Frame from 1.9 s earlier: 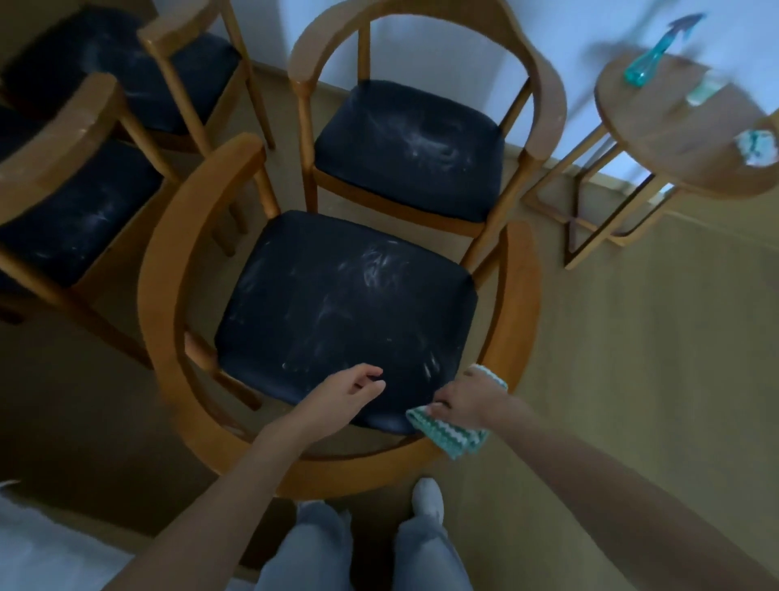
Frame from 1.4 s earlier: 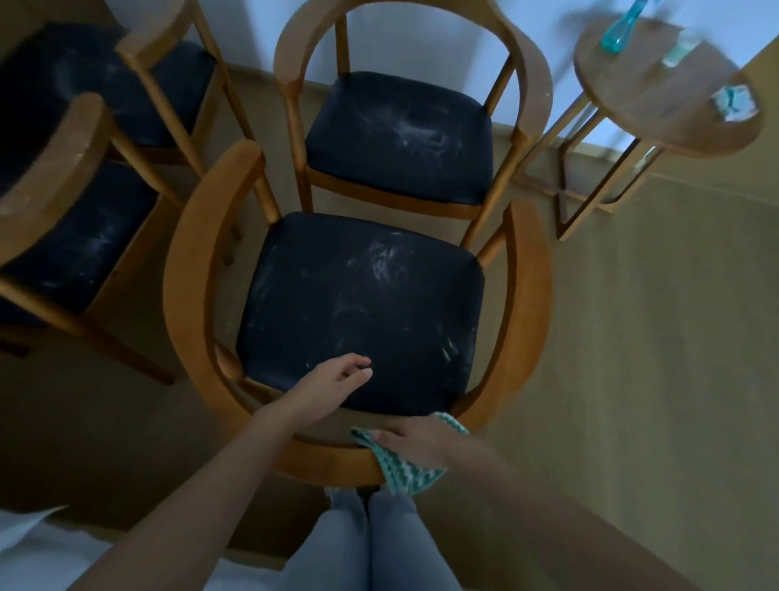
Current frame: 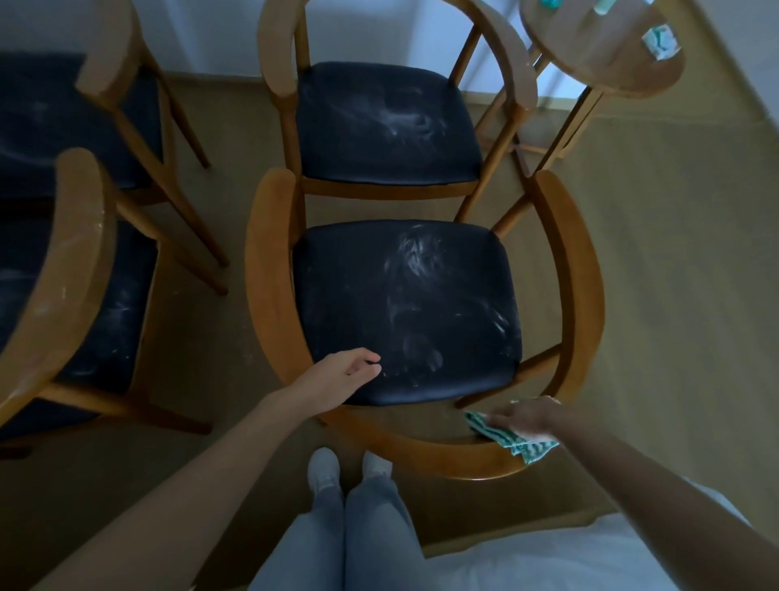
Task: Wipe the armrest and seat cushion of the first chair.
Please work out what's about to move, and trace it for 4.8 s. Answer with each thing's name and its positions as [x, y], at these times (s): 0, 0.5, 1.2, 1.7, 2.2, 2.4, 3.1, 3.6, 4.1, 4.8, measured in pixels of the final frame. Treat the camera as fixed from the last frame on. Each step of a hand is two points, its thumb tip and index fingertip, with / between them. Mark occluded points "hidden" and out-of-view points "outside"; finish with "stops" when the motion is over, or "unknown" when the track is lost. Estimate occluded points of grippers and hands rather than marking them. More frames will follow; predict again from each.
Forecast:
green and white striped cloth: [516, 435] [358, 428] [309, 372] [285, 311] [282, 218] [282, 224] [285, 192] [299, 255] [354, 234] [330, 261]
left hand: [378, 365]/[382, 358] [338, 353]/[342, 335] [276, 320]/[260, 287] [270, 273]/[252, 245] [263, 246]/[250, 222] [264, 243]/[252, 220] [251, 230]/[249, 218] [278, 239]/[267, 217] [300, 218]/[282, 187] [306, 223]/[284, 190]
right hand: [482, 413]/[483, 416] [339, 389]/[336, 379] [297, 357]/[305, 324] [277, 305]/[292, 269] [277, 207]/[301, 184] [277, 215]/[298, 189] [273, 176]/[273, 172] [295, 240]/[300, 222] [356, 224]/[357, 207] [312, 287]/[301, 258]

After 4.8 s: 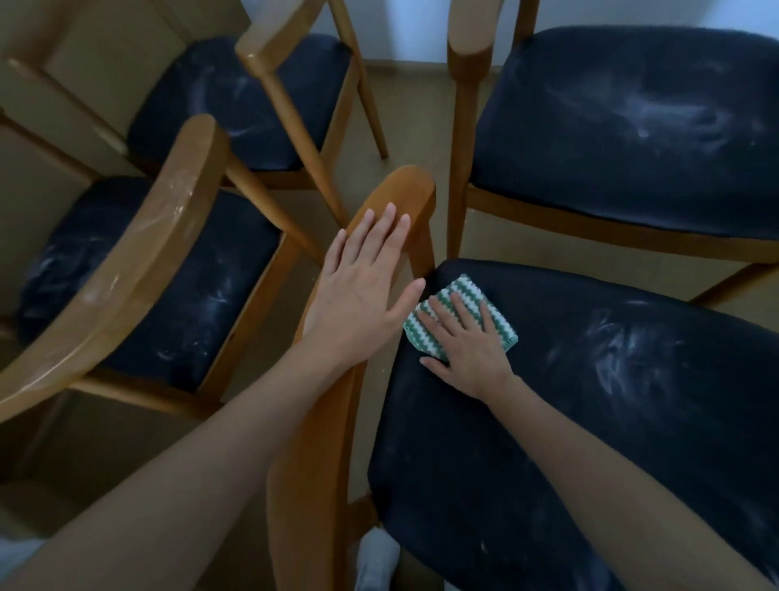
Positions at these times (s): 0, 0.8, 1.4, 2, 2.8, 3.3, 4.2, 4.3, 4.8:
green and white striped cloth: [460, 319] [439, 370] [455, 359] [493, 336] [510, 366] [483, 321] [489, 283] [490, 285] [441, 381]
left hand: [421, 268]/[403, 203] [413, 264]/[404, 207] [414, 267]/[405, 206] [505, 295]/[478, 287] [430, 258]/[445, 213] [418, 253]/[418, 185] [419, 251]/[417, 186] [420, 251]/[418, 181] [403, 330]/[391, 248]
right hand: [419, 350]/[420, 301] [454, 357]/[464, 327] [469, 333]/[477, 333] [515, 311]/[536, 286] [484, 335]/[495, 346] [460, 289]/[479, 260] [450, 279]/[454, 252] [455, 278]/[451, 256] [405, 396]/[392, 374]

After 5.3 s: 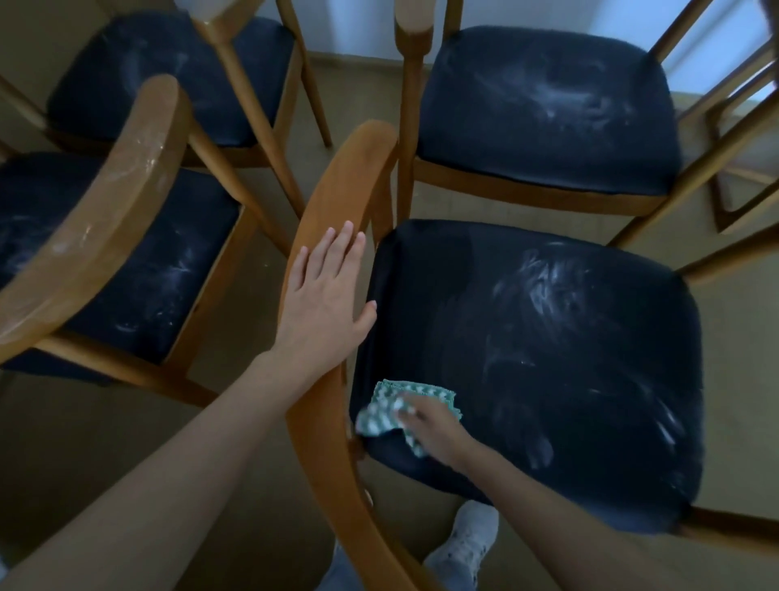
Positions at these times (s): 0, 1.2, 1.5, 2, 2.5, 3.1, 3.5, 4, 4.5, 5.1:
green and white striped cloth: [405, 412] [400, 331] [415, 423] [448, 398] [496, 228] [450, 326] [449, 451] [470, 446] [531, 235] [461, 392]
left hand: [376, 289]/[358, 218] [391, 285]/[371, 216] [396, 340]/[379, 272] [414, 327]/[401, 263] [433, 217]/[429, 158] [412, 296]/[405, 233] [402, 399]/[399, 331] [408, 364]/[402, 298] [415, 248]/[409, 191] [402, 274]/[398, 218]
right hand: [392, 405]/[383, 406] [370, 359]/[357, 342] [400, 462]/[377, 440] [456, 386]/[440, 385] [475, 217]/[482, 216] [428, 349]/[415, 322] [435, 480]/[417, 450] [471, 427]/[459, 440] [514, 233]/[523, 214] [445, 418]/[427, 393]

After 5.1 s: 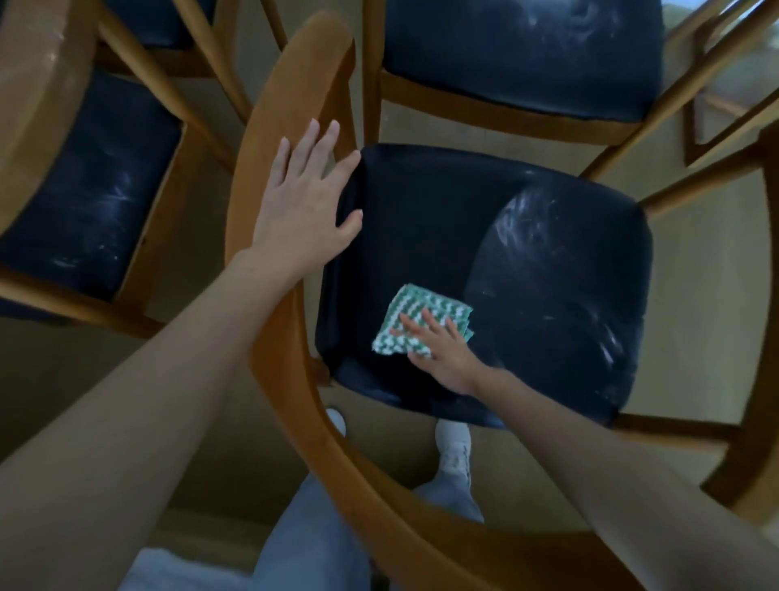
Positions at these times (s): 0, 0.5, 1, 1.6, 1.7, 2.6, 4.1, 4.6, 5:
green and white striped cloth: [424, 322] [437, 426] [574, 131] [506, 217] [488, 254] [475, 360] [494, 338] [513, 383] [601, 249]
left hand: [361, 201]/[354, 137] [360, 201]/[354, 140] [373, 175]/[363, 106] [376, 172]/[362, 100] [375, 172]/[363, 100] [374, 173]/[362, 102] [379, 179]/[368, 101] [506, 356]/[500, 295] [588, 257]/[581, 261]
right hand: [407, 347]/[390, 324] [433, 429]/[436, 428] [573, 126]/[558, 129] [483, 235]/[492, 205] [467, 276]/[470, 243] [482, 339]/[467, 358] [475, 359]/[475, 326] [507, 363]/[491, 365] [654, 260]/[652, 234]

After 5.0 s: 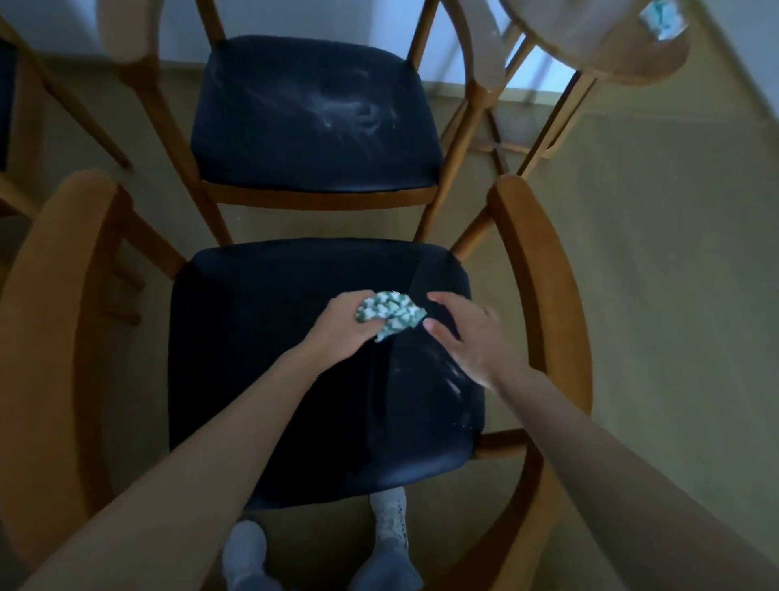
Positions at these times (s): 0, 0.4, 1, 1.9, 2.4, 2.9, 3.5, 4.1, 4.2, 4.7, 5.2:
green and white striped cloth: [391, 313] [417, 203] [413, 267] [391, 447] [405, 427] [423, 249] [447, 410] [445, 427] [440, 363] [428, 249] [471, 333]
left hand: [383, 323]/[380, 326] [425, 225]/[428, 194] [427, 291]/[429, 265] [399, 491]/[398, 454] [396, 409]/[410, 410] [444, 262]/[446, 243] [477, 446]/[471, 413] [440, 416]/[443, 418] [429, 348]/[437, 350] [451, 254]/[443, 243] [495, 355]/[492, 337]
right hand: [425, 316]/[426, 291] [506, 241]/[519, 190] [513, 274]/[532, 222] [524, 290]/[532, 239] stops

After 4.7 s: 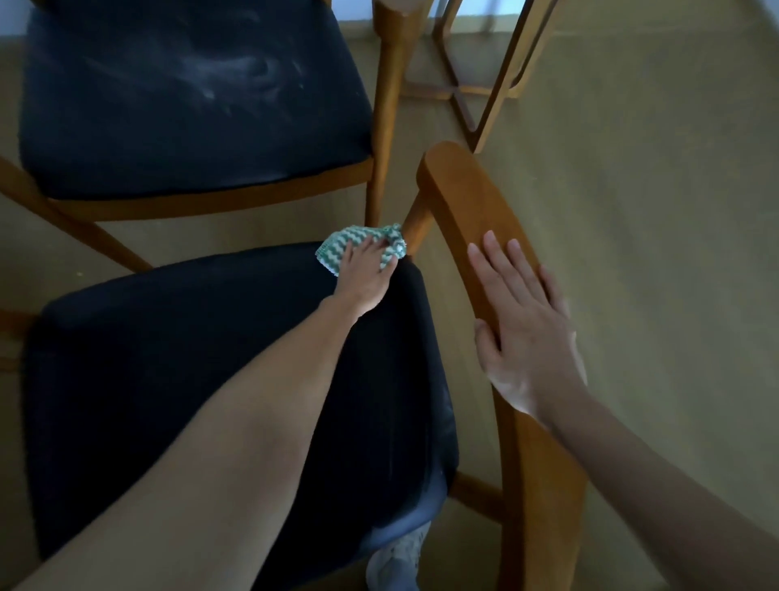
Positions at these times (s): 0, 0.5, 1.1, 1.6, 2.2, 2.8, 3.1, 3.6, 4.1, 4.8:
green and white striped cloth: [362, 249] [428, 353] [416, 465] [388, 515] [364, 487] [382, 275] [412, 383] [380, 515] [280, 576] outside
left hand: [391, 252]/[382, 237] [459, 380]/[455, 352] [442, 518]/[447, 477] [377, 574]/[406, 533] [345, 456]/[364, 472] [410, 300]/[415, 273] [433, 427]/[445, 397] [362, 576]/[397, 547] outside unknown
right hand: [478, 318]/[475, 243] [477, 315]/[475, 240] [478, 313]/[476, 240] [478, 313]/[477, 240] [478, 314]/[478, 239] [481, 318]/[475, 244] [479, 317]/[476, 243] [477, 449]/[499, 379] [367, 541]/[388, 458] outside

